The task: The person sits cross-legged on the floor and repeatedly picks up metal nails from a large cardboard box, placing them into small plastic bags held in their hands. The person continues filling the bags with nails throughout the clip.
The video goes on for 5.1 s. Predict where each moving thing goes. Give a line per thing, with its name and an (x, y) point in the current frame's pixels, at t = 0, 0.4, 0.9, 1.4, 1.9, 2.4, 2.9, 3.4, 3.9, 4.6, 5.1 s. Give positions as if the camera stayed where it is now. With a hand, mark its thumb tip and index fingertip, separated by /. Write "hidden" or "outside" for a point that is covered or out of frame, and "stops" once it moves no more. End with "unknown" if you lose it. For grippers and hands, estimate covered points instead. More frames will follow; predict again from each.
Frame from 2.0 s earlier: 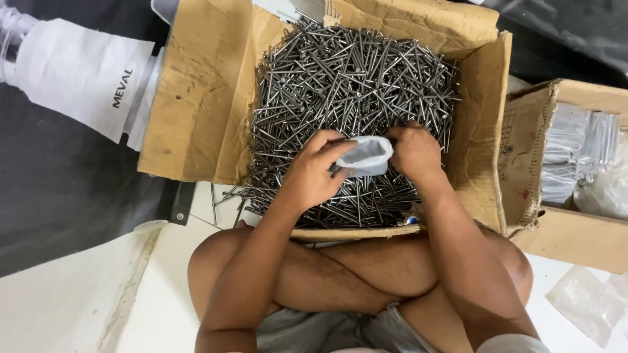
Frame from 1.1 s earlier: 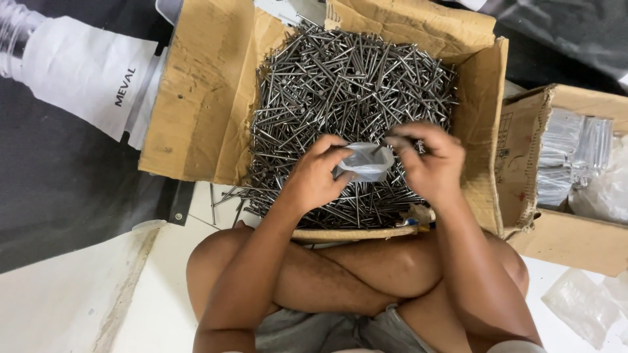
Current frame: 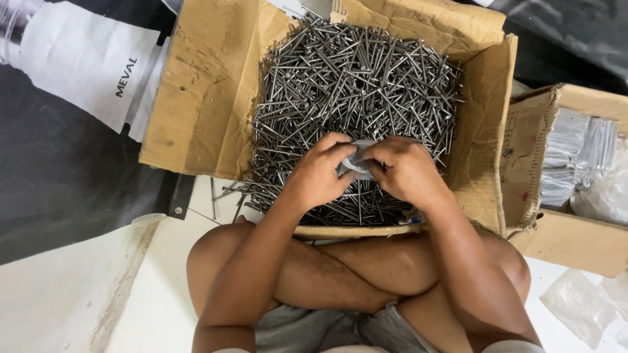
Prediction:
small clear plastic bag: (358, 160) (360, 161) (367, 166) (366, 143) (363, 139) (368, 144) (363, 146) (362, 150) (355, 140) (341, 121) (345, 117)
small bunch of metal nails: hidden hidden hidden hidden (396, 127) (422, 119) (386, 148) hidden hidden hidden hidden
left hand: (356, 175)/(357, 152) (355, 175)/(357, 152) (350, 180)/(355, 168) (351, 158)/(351, 136) (352, 155)/(351, 127) (350, 159)/(354, 153) (353, 159)/(357, 156) (352, 159)/(356, 157) (332, 152)/(337, 151) (340, 138)/(334, 121) (346, 125)/(345, 103)
right hand: (363, 165)/(360, 162) (371, 165)/(362, 162) (391, 155)/(383, 142) (395, 147)/(391, 138) (391, 139)/(386, 120) (416, 117)/(428, 108) (379, 143)/(375, 139) (372, 154)/(362, 148) (395, 131)/(392, 114) (381, 162)/(380, 142) (386, 163)/(382, 144)

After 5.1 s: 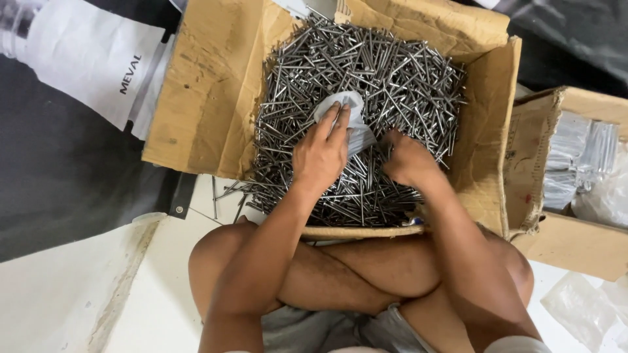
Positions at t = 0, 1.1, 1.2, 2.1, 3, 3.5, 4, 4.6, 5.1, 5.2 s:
small clear plastic bag: (348, 122) (376, 165) (374, 163) (362, 166) (377, 146) (362, 147) (344, 167) (356, 167) (371, 170) (371, 169)
small bunch of metal nails: hidden (391, 145) (385, 151) (376, 161) hidden hidden hidden hidden hidden hidden
left hand: (349, 130)/(348, 108) (357, 173)/(375, 175) (358, 173)/(369, 171) (370, 180)/(367, 164) (377, 165)/(372, 141) (362, 143)/(341, 137) (331, 166)/(327, 164) (339, 162)/(343, 164) (360, 179)/(357, 174) (361, 177)/(359, 173)
right hand: (388, 168)/(384, 148) (389, 151)/(395, 137) (387, 156)/(388, 142) (380, 177)/(378, 157) (379, 163)/(398, 131) (390, 161)/(382, 160) (368, 176)/(362, 170) (376, 184)/(372, 181) (388, 175)/(394, 162) (381, 175)/(386, 161)

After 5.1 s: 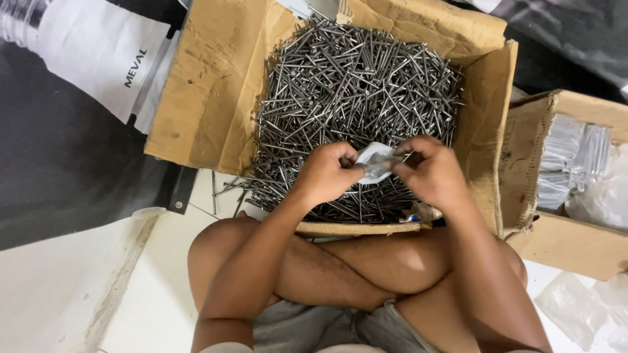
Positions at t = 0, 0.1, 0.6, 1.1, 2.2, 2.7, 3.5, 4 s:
small clear plastic bag: (374, 163) (373, 162) (361, 153) (359, 153) (347, 170) (343, 167) (342, 169) (352, 159)
left hand: (363, 171)/(360, 167) (364, 170)/(362, 166) (346, 141)/(349, 145) (359, 147)/(338, 133) (326, 171)/(322, 167) (324, 168)/(323, 162) (322, 161)/(318, 163) (345, 172)/(350, 160)
right hand: (390, 169)/(396, 156) (382, 169)/(388, 155) (384, 149)/(382, 144) (378, 164)/(380, 145) (370, 165)/(368, 159) (364, 165)/(360, 155) (355, 185)/(353, 168) (361, 150)/(363, 149)

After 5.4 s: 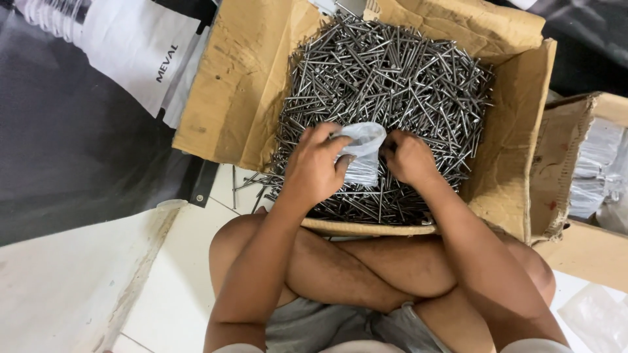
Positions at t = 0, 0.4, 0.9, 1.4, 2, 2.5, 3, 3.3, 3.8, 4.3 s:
small clear plastic bag: (361, 153) (363, 153) (362, 156) (364, 161) (363, 167) (361, 172) (358, 167) (351, 161) (350, 168) (360, 170)
small bunch of metal nails: hidden (409, 128) (386, 154) (379, 157) (374, 156) hidden hidden hidden hidden hidden
left hand: (349, 157)/(351, 142) (349, 156)/(354, 136) (345, 165)/(351, 162) (351, 172)/(357, 171) (349, 179)/(351, 177) (352, 183)/(353, 181) (341, 176)/(343, 174) (333, 167)/(333, 154) (350, 156)/(331, 152) (356, 181)/(343, 167)
right hand: (385, 157)/(386, 148) (401, 130)/(413, 116) (397, 170)/(378, 133) (370, 166)/(365, 151) (370, 166)/(370, 149) (374, 180)/(363, 151) (384, 165)/(383, 146) (361, 156)/(367, 137) (366, 162)/(362, 158) (380, 173)/(373, 167)

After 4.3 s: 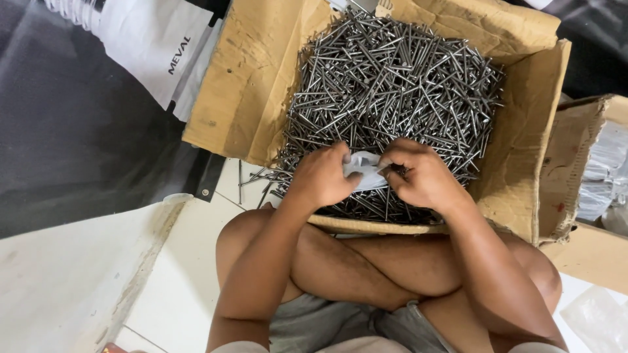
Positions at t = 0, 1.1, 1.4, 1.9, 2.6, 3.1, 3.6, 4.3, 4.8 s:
small clear plastic bag: (365, 172) (360, 168) (366, 168) (356, 143) (358, 147) (367, 187) (362, 184) (359, 163) (360, 161)
left hand: (362, 183)/(348, 168) (348, 169)/(342, 168) (353, 169)/(350, 169) (336, 153)/(330, 144) (341, 165)/(332, 157) (348, 185)/(337, 193) (351, 185)/(339, 193) (349, 166)/(352, 152) (352, 152)/(348, 149)
right hand: (385, 175)/(379, 169) (371, 182)/(373, 158) (362, 171)/(378, 148) (379, 156)/(378, 147) (377, 161)/(376, 149) (390, 185)/(385, 171) (388, 178)/(391, 167) (393, 168)/(391, 154) (391, 163)/(386, 154)

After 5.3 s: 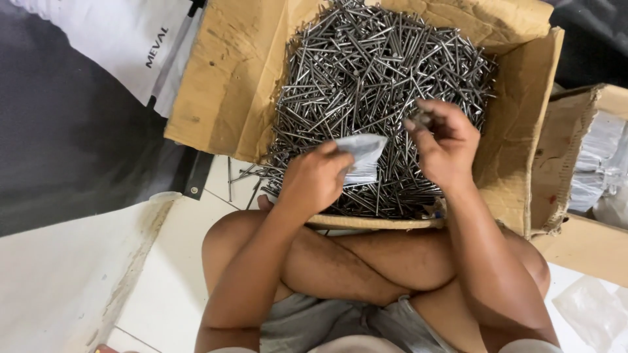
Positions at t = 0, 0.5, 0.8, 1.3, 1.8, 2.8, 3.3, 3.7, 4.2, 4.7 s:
small clear plastic bag: (360, 158) (365, 161) (364, 165) (364, 168) (365, 164) (362, 164) (364, 164) (365, 166) (365, 170) (366, 171)
small bunch of metal nails: (420, 120) (439, 124) (376, 158) (364, 165) hidden hidden hidden hidden hidden hidden
small bunch of metal nails: hidden hidden hidden hidden hidden hidden (405, 130) (379, 153) (372, 167) (369, 167)
left hand: (346, 169)/(353, 169) (341, 171)/(359, 167) (349, 175)/(361, 178) (354, 178)/(361, 182) (350, 173)/(353, 176) (346, 168)/(348, 171) (351, 169)/(354, 171) (356, 176)/(358, 178) stops
right hand: (408, 121)/(419, 100) (429, 123)/(457, 102) (377, 157)/(377, 148) (371, 171)/(360, 166) (399, 143)/(392, 125) (390, 160)/(383, 149) (398, 132)/(407, 127) (377, 154)/(380, 150) (374, 175)/(371, 164) (375, 174)/(371, 165)

